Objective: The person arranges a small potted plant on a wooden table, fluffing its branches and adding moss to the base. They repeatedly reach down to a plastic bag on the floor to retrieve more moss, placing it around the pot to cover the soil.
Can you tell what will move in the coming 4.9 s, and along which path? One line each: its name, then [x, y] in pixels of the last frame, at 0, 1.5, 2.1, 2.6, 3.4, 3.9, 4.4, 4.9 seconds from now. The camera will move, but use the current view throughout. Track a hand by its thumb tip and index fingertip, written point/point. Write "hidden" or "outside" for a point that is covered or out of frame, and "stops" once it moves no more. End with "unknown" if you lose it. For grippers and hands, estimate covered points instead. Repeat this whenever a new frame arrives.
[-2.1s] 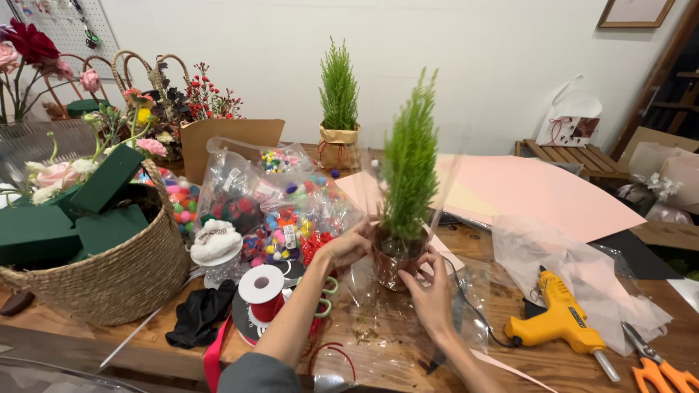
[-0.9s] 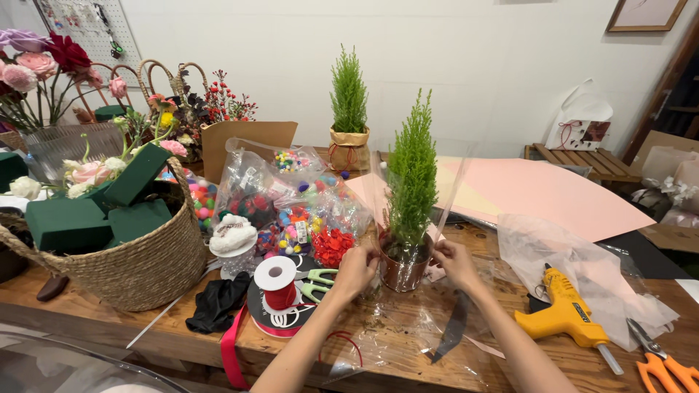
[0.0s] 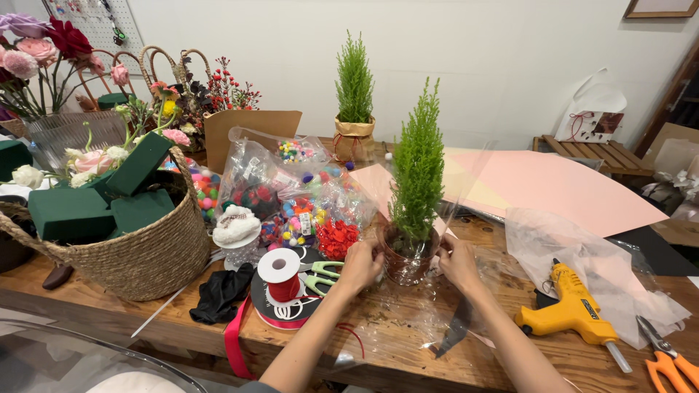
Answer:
small conifer in brown pot: [415, 202] [415, 202] [415, 202] [415, 202] [415, 202] [415, 202] [415, 202] [417, 216]
clear plastic plant sleeve: [424, 210] [450, 210] [454, 211] [436, 217] [427, 231] [426, 238] [427, 238] [414, 235]
left hand: [383, 257]/[384, 257] [495, 183]/[497, 186] [438, 296]/[460, 290] [437, 316]/[452, 260] [440, 274]/[438, 272] [400, 266]/[396, 269] [394, 267]/[397, 270] [392, 263]/[389, 265]
right hand: [437, 252]/[434, 251] [511, 132]/[505, 180] [531, 153]/[520, 184] [469, 236]/[542, 227] [465, 246]/[463, 250] [490, 247]/[488, 254] [447, 247]/[455, 238] [437, 252]/[440, 250]

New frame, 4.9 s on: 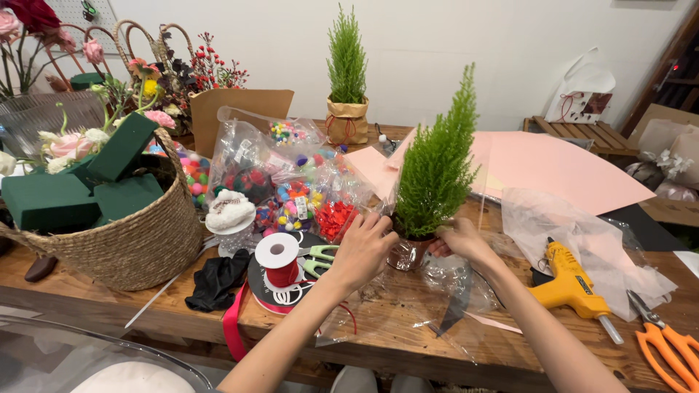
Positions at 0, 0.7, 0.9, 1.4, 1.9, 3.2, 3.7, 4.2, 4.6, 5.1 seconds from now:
small conifer in brown pot: [429, 188] [459, 189] [458, 177] [495, 150] [497, 180] [455, 196] [461, 194] [455, 194] [458, 196] [447, 194]
clear plastic plant sleeve: [415, 213] [370, 233] [381, 233] [393, 227] [378, 199] [361, 177] stops
left hand: [391, 243]/[388, 244] [360, 247]/[356, 249] [387, 224]/[380, 201] [387, 208]/[391, 202] [357, 159]/[360, 159] [426, 210]/[420, 203] [450, 209]/[452, 192] [430, 191]/[427, 181] [400, 188]/[400, 180] [402, 232]/[403, 221]
right hand: [435, 231]/[437, 229] [459, 223]/[455, 232] [466, 222]/[461, 232] [485, 194]/[480, 207] [491, 222]/[484, 231] [474, 209]/[480, 202] [434, 225]/[497, 190] [474, 217]/[481, 223] [482, 243]/[503, 236] [468, 234]/[468, 218]

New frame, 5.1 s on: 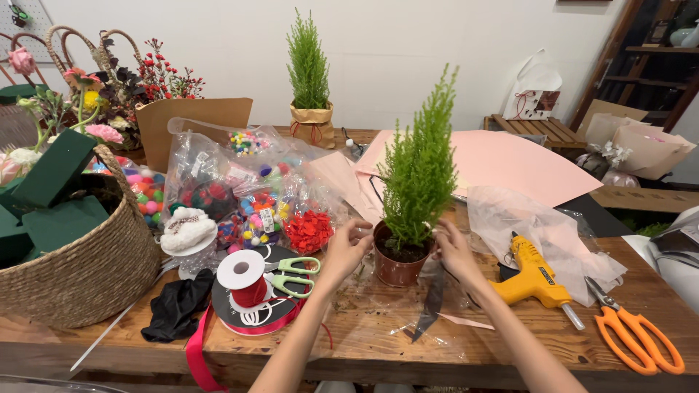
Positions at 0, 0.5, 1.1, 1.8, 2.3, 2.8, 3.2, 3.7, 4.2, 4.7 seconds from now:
left hand: [373, 238]/[373, 227] [386, 203]/[387, 162] [385, 192]/[385, 183] [414, 137]/[410, 129] [376, 126]/[376, 120] [396, 232]/[392, 219] [388, 229]/[386, 222] [361, 232]/[358, 233] [183, 218]/[191, 218] [83, 186]/[20, 141]
right hand: [437, 235]/[436, 218] [428, 216]/[436, 188] [436, 209]/[441, 202] [436, 138]/[437, 134] [485, 140]/[467, 134] [415, 238]/[422, 230] [418, 236]/[425, 230] [437, 238]/[437, 237] [411, 270]/[404, 249] [305, 270]/[295, 265]

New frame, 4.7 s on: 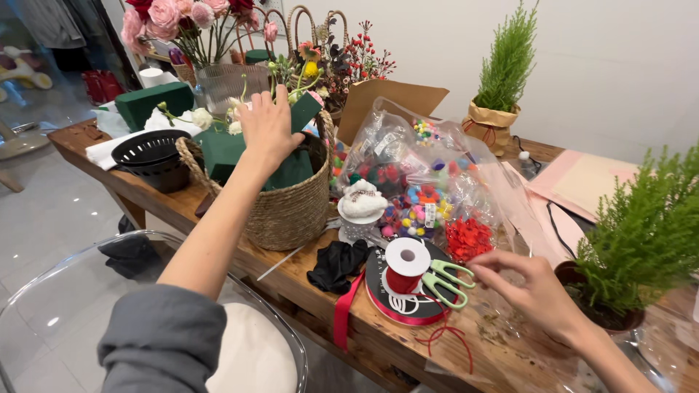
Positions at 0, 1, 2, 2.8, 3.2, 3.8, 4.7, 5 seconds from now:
green floral foam block: [299, 114] [278, 134] hidden hidden hidden hidden hidden hidden
left hand: [305, 136]/[280, 91] [254, 118]/[254, 111] [698, 330]/[690, 331] outside outside outside outside outside
right hand: [477, 276]/[466, 267] [371, 149]/[366, 149] [650, 349]/[640, 332] outside outside outside outside outside

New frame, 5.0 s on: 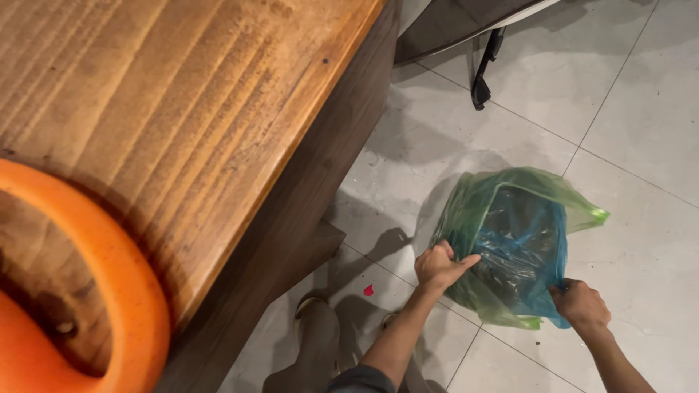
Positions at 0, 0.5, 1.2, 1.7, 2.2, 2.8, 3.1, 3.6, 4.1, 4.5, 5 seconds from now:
green and blue plastic bag: [511, 247] [499, 241] [420, 232] [412, 228] stops
left hand: [478, 255]/[451, 259] [430, 216]/[434, 221] [410, 204]/[411, 211] [412, 253]/[413, 247] [400, 258]/[401, 249] [413, 255]/[416, 256] [408, 258]/[408, 255] [421, 262]/[414, 237] [405, 265]/[409, 249] [392, 263]/[391, 268] [401, 240]/[390, 245]
right hand: [552, 286]/[559, 287] [490, 293]/[496, 302] [413, 245]/[421, 246] [436, 244]/[444, 252] [433, 256]/[435, 260] [430, 259]/[433, 263] [431, 258]/[433, 262] [428, 252]/[430, 256] [428, 254]/[429, 257] [432, 254]/[433, 257] [425, 256]/[425, 258]

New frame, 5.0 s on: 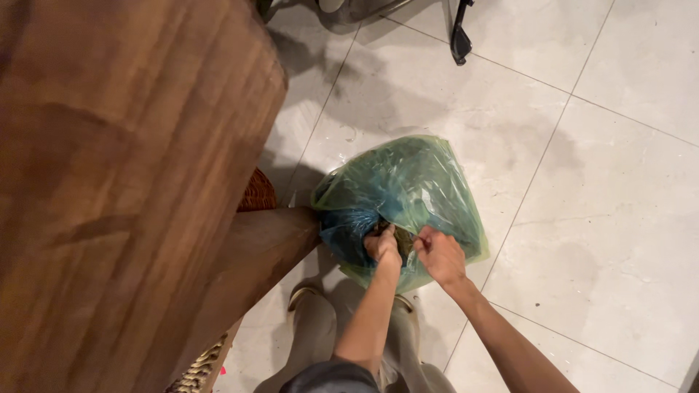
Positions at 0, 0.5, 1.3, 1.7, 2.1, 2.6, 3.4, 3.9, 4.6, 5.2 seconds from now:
green and blue plastic bag: [401, 210] [400, 209] [387, 252] [387, 252] [387, 252] [387, 252] [387, 252] [387, 252] hidden hidden
clump of moss: [395, 238] [392, 240] [375, 235] outside hidden hidden hidden hidden hidden hidden
left hand: [390, 224]/[380, 230] [389, 240]/[383, 239] [355, 253]/[357, 233] outside unknown
right hand: [416, 242]/[417, 245] [416, 237]/[419, 239] [425, 263]/[417, 258] [517, 367]/[503, 363] unknown

